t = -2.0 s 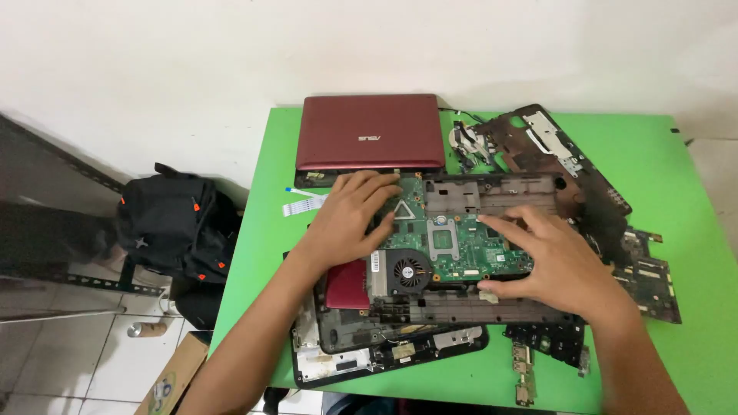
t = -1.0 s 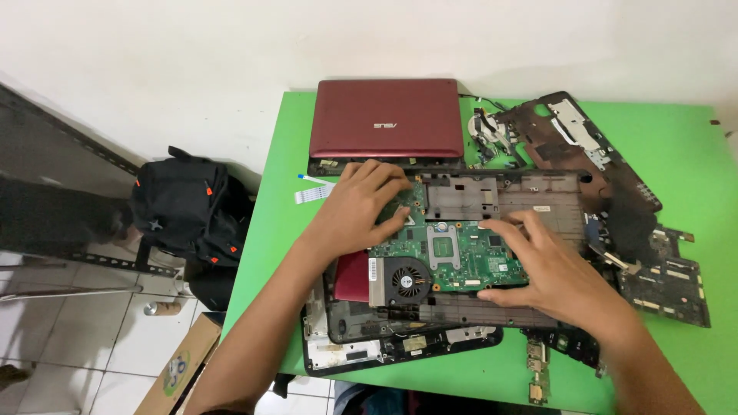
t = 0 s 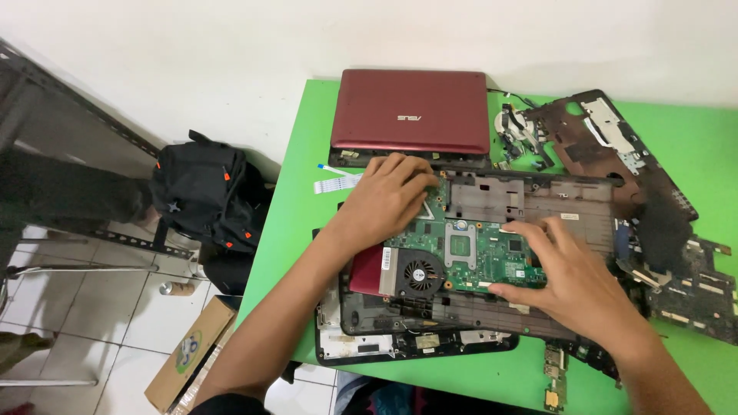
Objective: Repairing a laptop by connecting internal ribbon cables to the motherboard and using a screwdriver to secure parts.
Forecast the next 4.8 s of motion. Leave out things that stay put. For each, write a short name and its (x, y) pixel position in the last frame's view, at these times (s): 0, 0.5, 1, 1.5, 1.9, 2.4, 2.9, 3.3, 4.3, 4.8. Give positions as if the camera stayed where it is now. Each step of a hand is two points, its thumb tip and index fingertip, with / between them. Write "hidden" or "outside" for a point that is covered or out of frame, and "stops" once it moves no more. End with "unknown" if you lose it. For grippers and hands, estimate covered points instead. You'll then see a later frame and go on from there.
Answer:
green laptop motherboard with cooling fan: (459, 242) (463, 244) (465, 248) (465, 249) (478, 246) (481, 246) (482, 244) (481, 243) stops
left hand: (427, 194)/(434, 183) (453, 317)/(474, 225) (450, 299)/(474, 225) (449, 297)/(482, 232) (448, 287)/(489, 263) (448, 286)/(488, 267) (449, 286)/(487, 264) (443, 288)/(485, 266) stops
right hand: (494, 288)/(506, 230) (490, 302)/(500, 229) (506, 295)/(496, 232) (543, 299)/(530, 243) (609, 313)/(591, 289) (628, 319)/(638, 316) (621, 327)/(635, 342) (627, 290)/(649, 260) (617, 308)/(612, 288) (591, 305)/(595, 297)

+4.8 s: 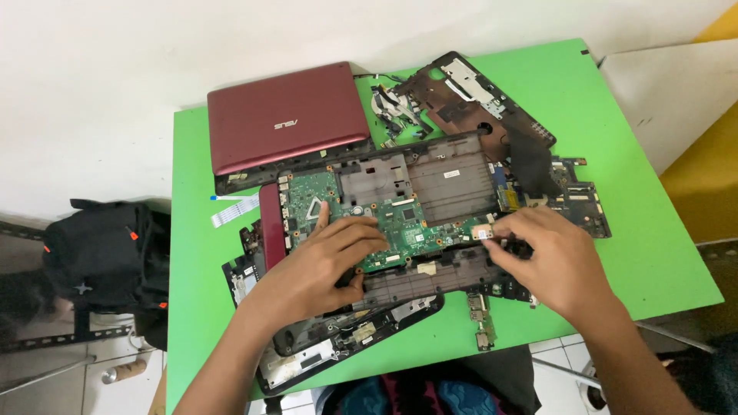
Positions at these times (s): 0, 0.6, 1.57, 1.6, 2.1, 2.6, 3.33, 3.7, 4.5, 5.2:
green laptop motherboard with cooling fan: (381, 228) (380, 233) (364, 235) (365, 233) (339, 224) (354, 223) (345, 226) (345, 219) (348, 217) (338, 234)
left hand: (361, 284)/(387, 248) (354, 280)/(385, 252) (346, 296)/(351, 203) (345, 293)/(351, 201) (299, 210)/(310, 191) (279, 195)/(298, 176) (279, 208)/(306, 184) (283, 198)/(304, 174) (291, 187)/(292, 158) (280, 184)/(285, 168)
right hand: (492, 246)/(495, 238) (466, 251)/(445, 225) (461, 251)/(444, 229) (462, 250)/(444, 228) (343, 292)/(314, 250) (334, 293)/(318, 255) (330, 293)/(316, 262) (338, 292)/(304, 250) (335, 289)/(313, 237) (339, 300)/(340, 194)

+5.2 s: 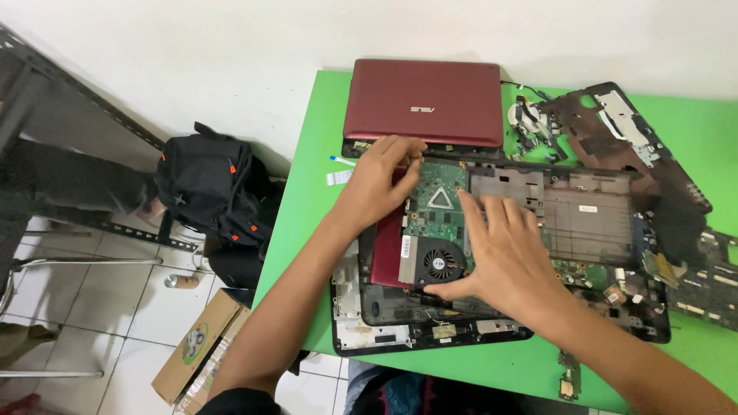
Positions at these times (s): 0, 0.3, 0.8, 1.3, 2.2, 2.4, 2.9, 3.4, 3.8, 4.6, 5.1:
left hand: (416, 163)/(425, 150) (410, 154)/(419, 149) (421, 168)/(429, 158) (403, 157)/(417, 160) (404, 173)/(424, 154) (408, 173)/(421, 157) (398, 168)/(417, 152) (418, 171)/(421, 152) (437, 181)/(419, 158) (413, 173)/(415, 159) (412, 177)/(417, 158)
right hand: (427, 292)/(465, 191) (435, 293)/(457, 194) (439, 300)/(453, 197) (427, 301)/(447, 198) (428, 299)/(442, 202) (424, 298)/(440, 202) (431, 297)/(432, 193) (442, 299)/(457, 198) (440, 299)/(449, 203) (451, 296)/(453, 205) (452, 293)/(451, 192)

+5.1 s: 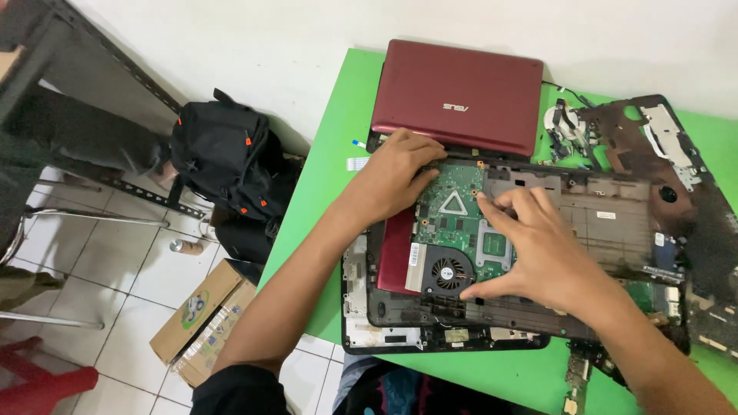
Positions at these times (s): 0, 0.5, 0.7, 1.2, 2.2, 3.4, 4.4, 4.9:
left hand: (438, 173)/(446, 154) (433, 173)/(444, 158) (430, 174)/(443, 158) (418, 221)/(373, 230) (419, 217)/(419, 213) (415, 214)/(416, 194) (417, 212)/(419, 188) (419, 210)/(418, 180)
right hand: (465, 297)/(476, 193) (462, 299)/(475, 197) (464, 299)/(473, 195) (464, 298)/(477, 196) (472, 288)/(493, 197) (481, 283)/(481, 206) (471, 280)/(474, 204) (493, 215)/(485, 185)

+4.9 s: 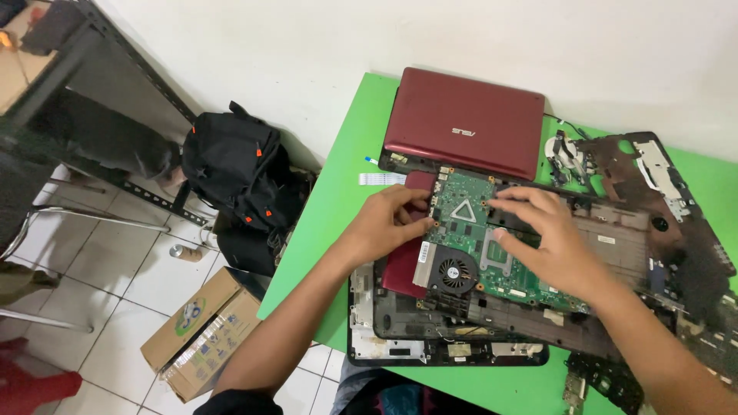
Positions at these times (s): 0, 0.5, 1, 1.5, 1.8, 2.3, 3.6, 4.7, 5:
green laptop motherboard with cooling fan: (487, 246) (493, 248) (490, 244) (487, 247) (488, 249) (488, 248) (493, 249) (495, 250) (507, 251)
left hand: (427, 224)/(426, 196) (426, 220)/(427, 193) (429, 217)/(431, 193) (430, 217)/(432, 195) (430, 217)/(433, 196) (440, 185)/(435, 171) (433, 185)/(434, 175) stops
right hand: (496, 232)/(490, 205) (503, 191)/(494, 180) (490, 284)/(487, 217) (480, 303)/(491, 226) (483, 302)/(491, 228) (482, 239)/(501, 180) (517, 328)/(521, 255) (560, 342)/(565, 258) (614, 330)/(579, 277)

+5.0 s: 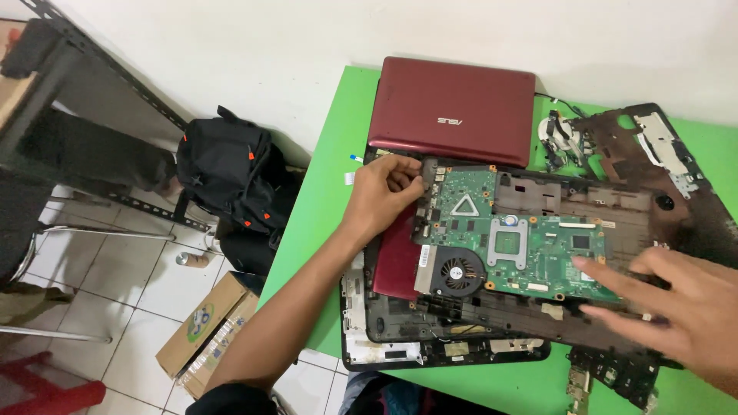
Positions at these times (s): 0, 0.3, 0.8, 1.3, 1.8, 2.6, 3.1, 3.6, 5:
green laptop motherboard with cooling fan: (505, 242) (502, 253) (500, 245) (497, 242) (515, 243) (493, 241) (489, 242) stops
left hand: (420, 181)/(420, 170) (422, 182)/(421, 170) (418, 198)/(404, 222) (416, 216)/(413, 225) (416, 218)/(412, 225) (416, 218)/(415, 224) (415, 218)/(412, 225) (416, 211)/(423, 171) (456, 222)/(479, 190)
right hand: (622, 319)/(581, 267) (610, 344)/(571, 289) (621, 323)/(578, 301) (604, 326)/(566, 282) (613, 328)/(590, 268) (618, 319)/(564, 307) (564, 314)/(551, 275) (561, 304)/(543, 270) (649, 308)/(644, 282)

